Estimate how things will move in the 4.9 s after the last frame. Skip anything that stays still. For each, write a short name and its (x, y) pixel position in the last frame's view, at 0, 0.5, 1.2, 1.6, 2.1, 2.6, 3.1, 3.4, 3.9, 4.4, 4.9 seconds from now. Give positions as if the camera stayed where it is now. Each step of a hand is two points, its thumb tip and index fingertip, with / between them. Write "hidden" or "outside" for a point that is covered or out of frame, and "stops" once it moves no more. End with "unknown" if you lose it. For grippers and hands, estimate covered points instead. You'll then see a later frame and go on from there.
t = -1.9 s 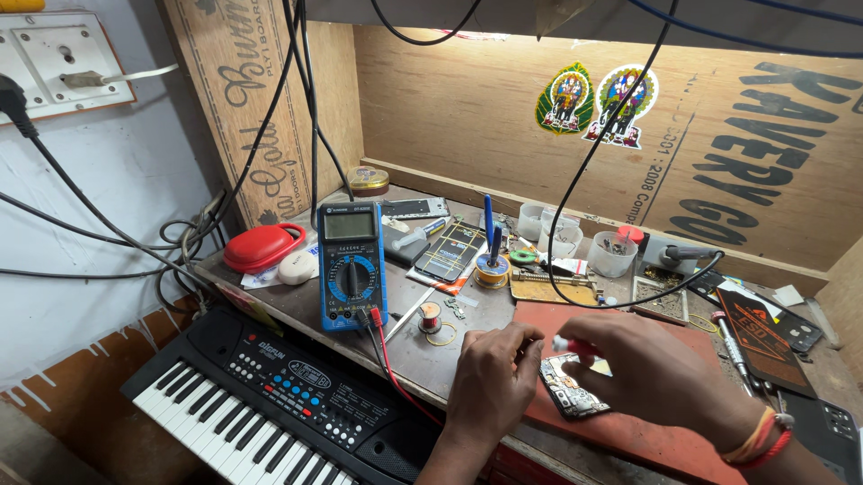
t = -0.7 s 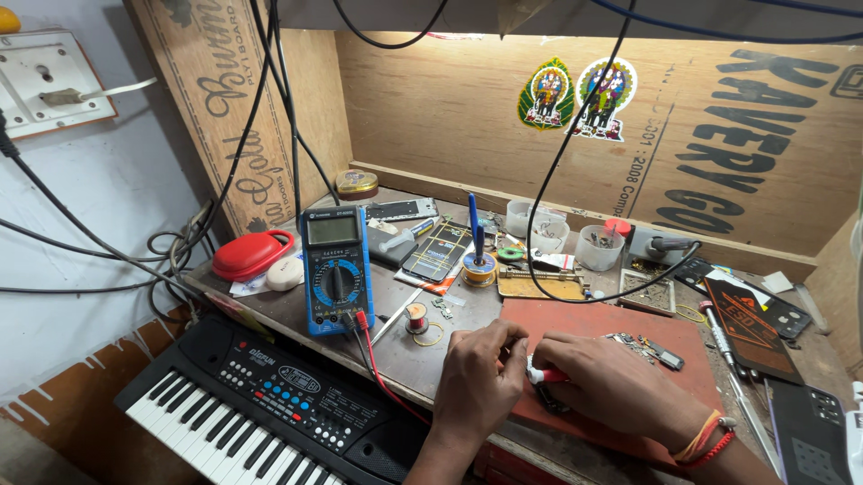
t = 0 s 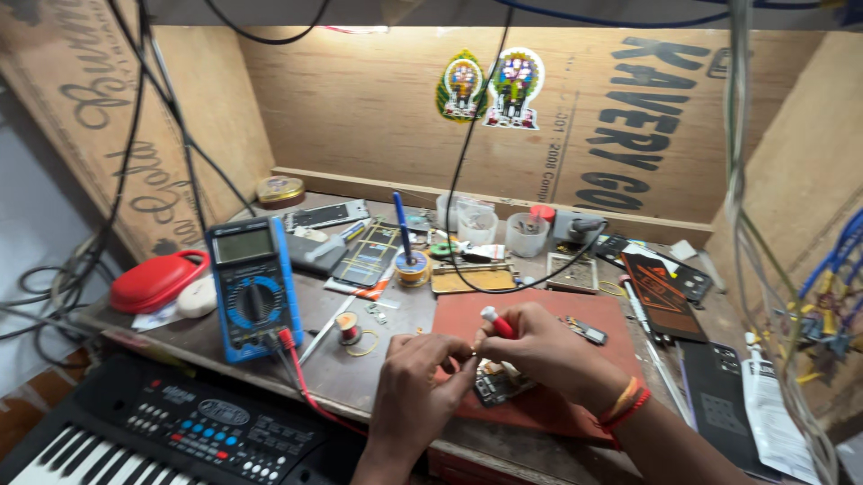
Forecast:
right hand: (477, 346)/(482, 357) (477, 349)/(482, 356) (478, 351)/(483, 352) (482, 354)/(485, 353) (480, 356)/(484, 358) (482, 353)/(487, 356) (480, 350)/(487, 356) (481, 348)/(487, 354) (483, 345)/(491, 349) (487, 346)/(494, 349) (492, 351)/(502, 353)

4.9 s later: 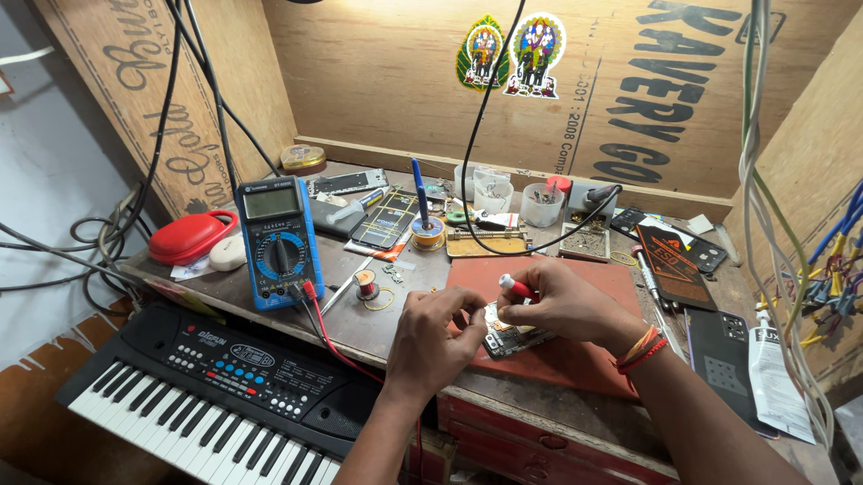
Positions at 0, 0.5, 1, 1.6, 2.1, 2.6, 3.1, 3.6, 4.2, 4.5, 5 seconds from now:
red and white precision screwdriver: (522, 290) (528, 285) (534, 281) (534, 283) (534, 283) (534, 284) (534, 279) (534, 275) (535, 280) (537, 280) (531, 299)
left hand: (483, 315)/(480, 315) (647, 359)/(576, 178) (650, 330)/(583, 170) (669, 330)/(607, 177) (656, 332)/(605, 189) (665, 361)/(618, 214) (647, 293)/(620, 186) (476, 289)/(455, 254) (459, 313)/(452, 299) (461, 315)/(452, 298) (460, 323)/(467, 303)
right hand: (503, 317)/(514, 319) (511, 305)/(514, 301) (509, 307)/(517, 308) (510, 310)/(517, 310) (511, 310)/(517, 310) (513, 310)/(519, 313) (512, 306)/(517, 307) (515, 303)/(526, 306) (516, 306)/(531, 309) (518, 307)/(530, 308) (514, 325)/(525, 323)

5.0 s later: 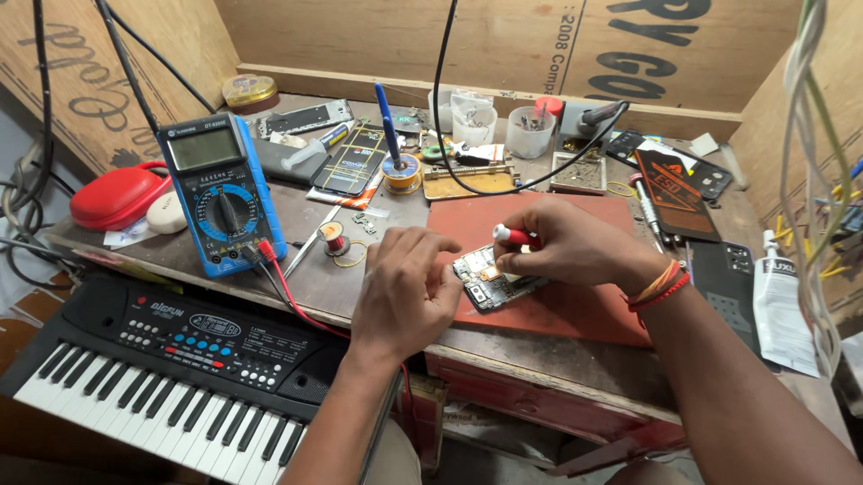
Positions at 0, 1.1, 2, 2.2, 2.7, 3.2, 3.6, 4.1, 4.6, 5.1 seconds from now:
red and white precision screwdriver: (519, 238) (501, 265) (495, 269) (493, 270) (491, 273) (493, 275) (493, 277) (493, 272) (496, 261) (513, 217)
left hand: (442, 270)/(449, 249) (451, 278)/(461, 275) (450, 278)/(460, 273) (450, 278)/(459, 271) (448, 275)/(458, 269) (447, 275)/(459, 269) (447, 276)/(457, 274) (455, 284)/(467, 284) stops
right hand: (501, 268)/(513, 265) (490, 285)/(483, 266) (490, 289)/(478, 268) (490, 291)/(480, 270) (496, 291)/(474, 269) (495, 289)/(471, 271) (496, 297)/(472, 271) (493, 291)/(473, 273) (488, 275)/(483, 259) (497, 204)/(489, 200)

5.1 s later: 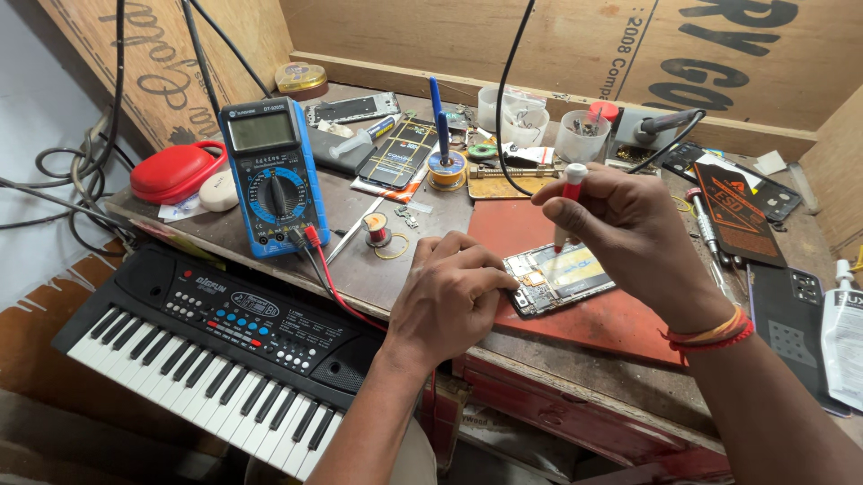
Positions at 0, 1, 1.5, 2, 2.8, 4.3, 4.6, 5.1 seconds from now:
red and white precision screwdriver: (564, 222) (555, 216) (551, 223) (552, 224) (551, 224) (546, 228) (537, 228) (523, 245)
right hand: (548, 208)/(540, 203) (548, 202)/(543, 201) (544, 212)/(541, 211) (546, 210)/(544, 210) (545, 210)/(543, 211) (538, 218)/(538, 215) (523, 230)/(542, 169) (532, 231)/(527, 207)

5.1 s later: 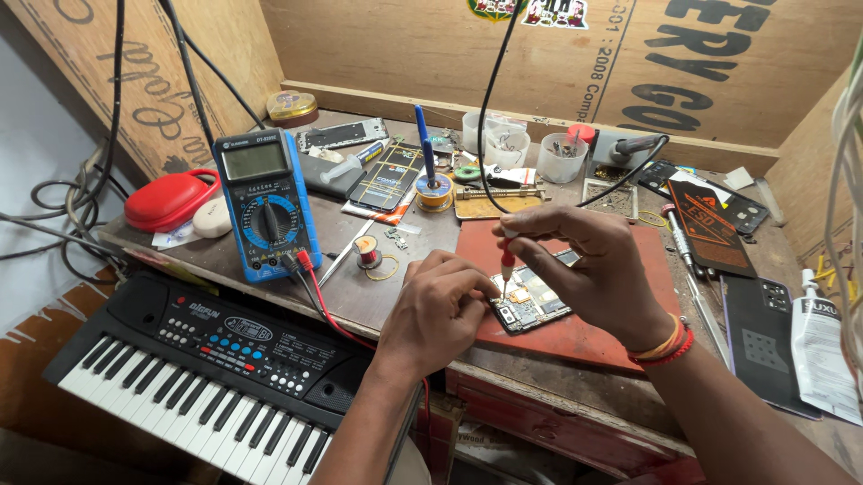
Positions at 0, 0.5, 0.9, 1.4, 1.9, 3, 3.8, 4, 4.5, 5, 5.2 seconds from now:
red and white precision screwdriver: (507, 264) (512, 263) (514, 263) (511, 261) (506, 265) (511, 257) (512, 257) (518, 254) (513, 255) (533, 235) (611, 209)
left hand: (476, 297)/(489, 300) (475, 295)/(489, 291) (474, 295)/(488, 290) (475, 294)/(489, 291) (476, 293)/(488, 290) (473, 295)/(487, 292) (490, 301)/(495, 294) (491, 303)/(496, 296) (499, 304)/(495, 297) (498, 299)/(494, 297) (491, 287)/(488, 286)
right hand: (515, 250)/(510, 227) (510, 254)/(512, 228) (512, 258)/(519, 234) (518, 258)/(522, 235) (517, 260)/(520, 241) (515, 246)/(518, 218) (521, 250)/(522, 220) (515, 247)/(524, 215) (524, 248)/(524, 220) (555, 220)/(566, 194) (634, 189)/(651, 174)

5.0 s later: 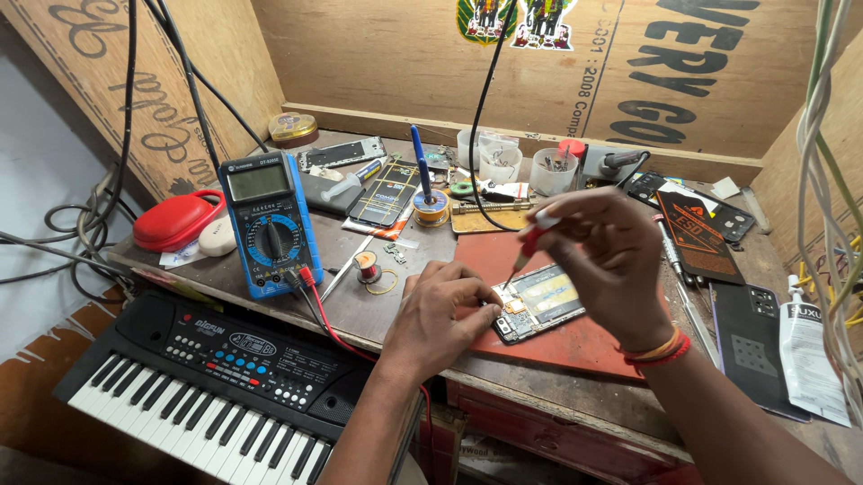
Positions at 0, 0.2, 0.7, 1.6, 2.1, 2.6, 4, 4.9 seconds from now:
red and white precision screwdriver: (526, 249) (598, 224) (647, 239) (620, 263) stops
left hand: (495, 311)/(492, 310) (488, 300)/(485, 299) (479, 291)/(479, 288) (460, 278)/(469, 263) stops
right hand: (547, 235)/(555, 210) (620, 204)/(635, 190) (664, 179)/(674, 179) (610, 217)/(617, 212) (608, 219)/(617, 214) (609, 221)/(617, 218) (614, 214)/(622, 208) (612, 217)/(622, 211)

